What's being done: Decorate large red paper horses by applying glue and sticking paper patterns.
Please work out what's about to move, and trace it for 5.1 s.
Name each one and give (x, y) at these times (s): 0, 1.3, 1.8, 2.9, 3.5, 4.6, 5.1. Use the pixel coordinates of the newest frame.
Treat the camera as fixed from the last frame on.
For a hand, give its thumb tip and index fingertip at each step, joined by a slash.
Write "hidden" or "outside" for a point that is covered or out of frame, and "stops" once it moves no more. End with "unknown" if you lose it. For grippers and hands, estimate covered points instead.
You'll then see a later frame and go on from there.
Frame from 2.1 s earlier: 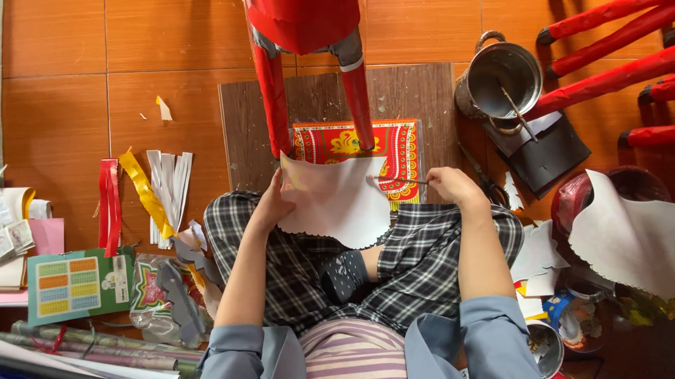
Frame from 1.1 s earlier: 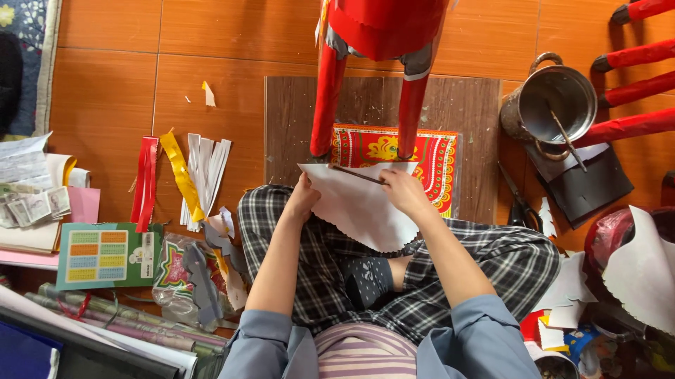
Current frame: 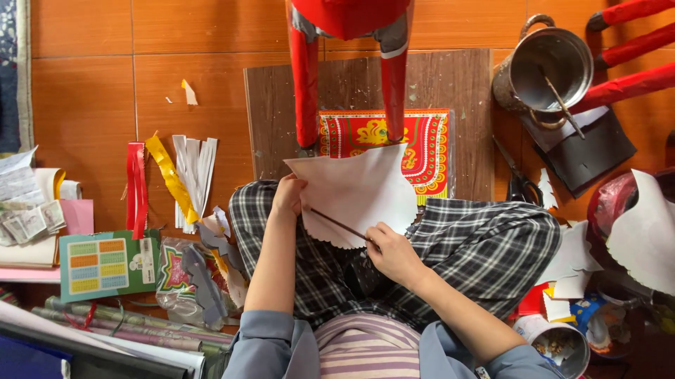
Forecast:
scalloped red and yellow paper pattern with white back: (353, 196) (355, 196) (356, 198) (354, 198) (356, 204) (363, 207) (358, 216)
thin wooden glue stick: (340, 224) (445, 184) (446, 158) (434, 169) (527, 107) (562, 119) (554, 117)
left hand: (309, 183)/(309, 173) (311, 189)/(307, 167) (311, 188)/(306, 167) (312, 188)/(310, 169) (319, 175)/(307, 164) (313, 208)/(306, 177) (311, 215)/(302, 181)
right hand: (368, 242)/(368, 242) (471, 177)/(464, 175) (472, 168)/(466, 166) (453, 170)/(448, 171) (519, 121)/(533, 110) (587, 136)/(561, 130) (573, 134)/(564, 130)

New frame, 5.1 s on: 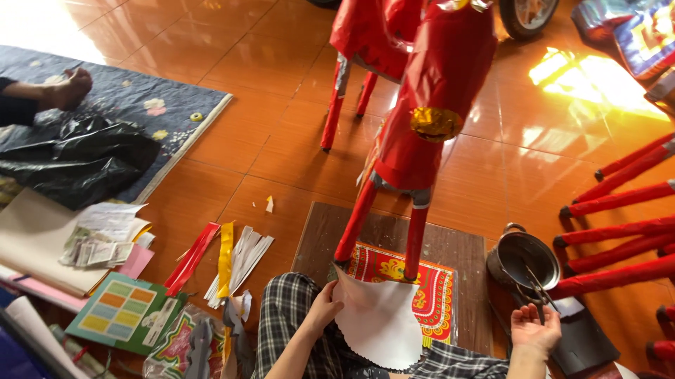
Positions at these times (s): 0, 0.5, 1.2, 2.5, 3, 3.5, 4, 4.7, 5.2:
scalloped red and yellow paper pattern with white back: (378, 321) (386, 320) (396, 320) (396, 300) (391, 254) (388, 225) (386, 227) (389, 233) (390, 258)
left hand: (341, 305)/(339, 281) (339, 309)/(336, 284) (362, 319)/(367, 284) (330, 245)/(339, 260) (349, 196)/(350, 201) (356, 149)/(363, 157) (372, 140)/(374, 147) (376, 143)/(378, 147) (375, 168)/(377, 172)
right hand: (554, 311)/(547, 307) (519, 290)/(514, 283) (388, 280)/(390, 271) (433, 284)/(434, 283) (462, 223)/(462, 221) (457, 176)/(451, 177) (446, 156)/(443, 155) (436, 168)/(436, 166) (443, 197)/(443, 193)

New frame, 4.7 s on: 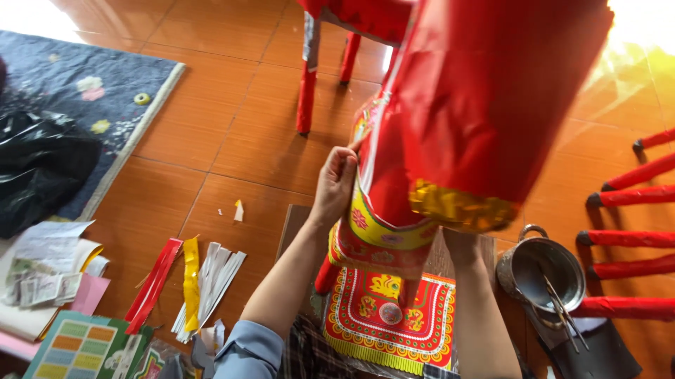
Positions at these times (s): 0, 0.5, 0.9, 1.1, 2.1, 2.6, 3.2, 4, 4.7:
scalloped red and yellow paper pattern with white back: (380, 242) (379, 276) (381, 280) (382, 283) (370, 280) stops
large red paper horse with decorated saddle: (422, 168) (422, 168) (422, 168) (422, 168) (422, 168) (422, 168) (422, 168) (413, 235) (422, 218)
left hand: (351, 157)/(355, 161) (350, 200)/(353, 205) (353, 199)/(353, 201) (353, 194)/(350, 187) (378, 245)/(360, 200) (337, 207)/(333, 196) (325, 273)/(318, 247) (326, 295)/(329, 261) (321, 266)/(325, 241)
right hand: (436, 190)/(437, 184) (445, 223)/(446, 216) (420, 209)/(425, 198) (423, 205)/(430, 193) (460, 266)/(506, 223) (512, 254)/(569, 232) (443, 311)/(439, 313) (362, 275)/(408, 273) (310, 372)/(305, 348)

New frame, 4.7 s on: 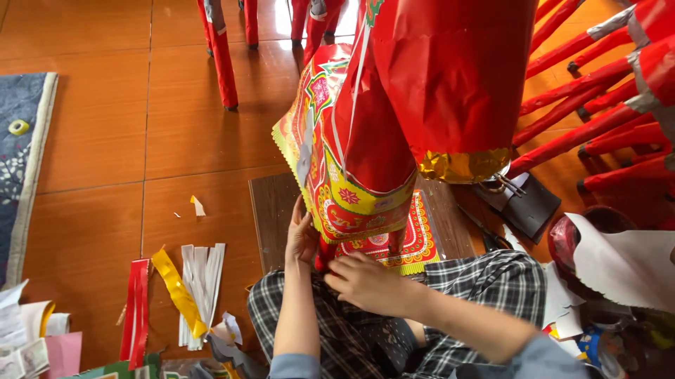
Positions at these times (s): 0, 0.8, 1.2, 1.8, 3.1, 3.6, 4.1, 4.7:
large red paper horse with decorated saddle: (385, 132) (379, 132) (402, 133) (402, 132) (413, 136) (386, 134) (406, 141) (380, 136)
left hand: (310, 214)/(303, 193) (290, 216)/(288, 213) (290, 202)/(290, 200) (294, 172)/(300, 178) (295, 168)/(301, 164) (273, 189)/(269, 170) (278, 179)/(291, 170) (295, 217)/(292, 205)
right hand: (342, 298)/(330, 279) (436, 192)/(443, 192) (438, 152)/(443, 144) (354, 288)/(338, 278) (274, 223)/(286, 198) (254, 219)/(258, 186) (267, 233)/(269, 206) (403, 251)/(402, 235)

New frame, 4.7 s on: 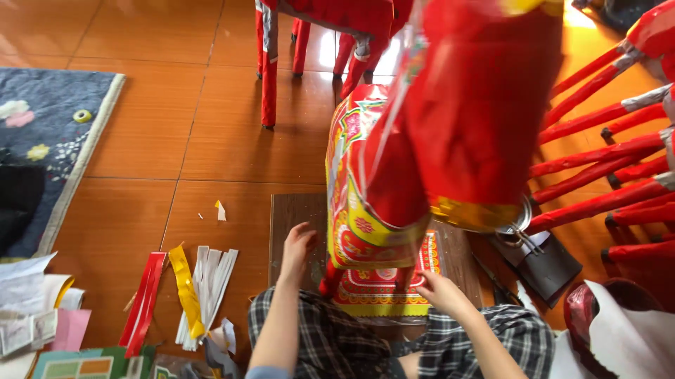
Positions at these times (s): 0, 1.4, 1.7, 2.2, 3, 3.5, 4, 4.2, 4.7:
large red paper horse with decorated saddle: (406, 174) (385, 155) (393, 158) (396, 152) (399, 151) (391, 154) (387, 171) (390, 168) (385, 166)
left hand: (312, 237)/(311, 225) (326, 262)/(318, 244) (375, 195)/(355, 172) (366, 174)/(361, 172) (350, 210)/(347, 192) (397, 225)/(359, 184) (339, 287)/(336, 282) (372, 279)/(369, 271) (394, 254)/(392, 254)
right hand: (413, 290)/(414, 273) (405, 280)/(406, 251) (405, 282)/(406, 254) (404, 283)/(404, 258) (406, 284)/(404, 258) (403, 287)/(406, 254) (427, 254)/(423, 235) (430, 231)/(425, 219) (415, 211)/(413, 212)

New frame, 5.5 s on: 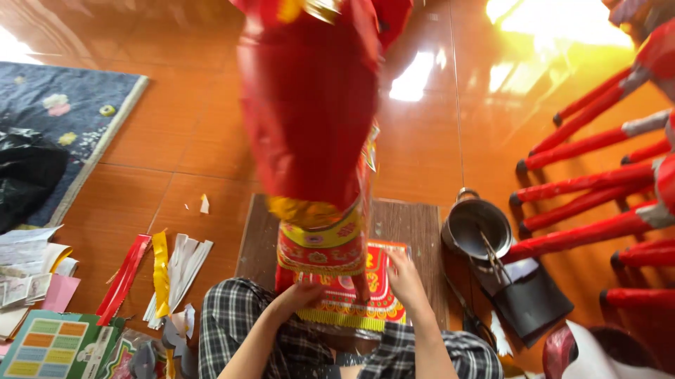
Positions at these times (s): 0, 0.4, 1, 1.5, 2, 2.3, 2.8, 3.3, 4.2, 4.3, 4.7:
thin wooden glue stick: (493, 259) (493, 259) (493, 259) (493, 259) (489, 254) (488, 252) (452, 248) (465, 245) (452, 252) (452, 250) (459, 186)
left hand: (315, 299)/(313, 308) (296, 284)/(286, 256) (291, 280)/(283, 266) (289, 293)/(280, 260) (256, 289)/(253, 276) (257, 286)/(255, 277) (258, 285)/(259, 281) (260, 287)/(261, 283) (247, 245)/(248, 232) (232, 228)/(227, 196) (258, 203)/(251, 139)
right hand: (383, 270)/(383, 250) (354, 297)/(357, 272) (314, 267)/(331, 211) (351, 252)/(370, 209) (470, 264)/(474, 258) (486, 271)/(481, 268) (452, 265)/(446, 266) (448, 263)/(456, 248) (452, 278)/(446, 275) (452, 275)/(444, 272) (469, 241)/(463, 231)

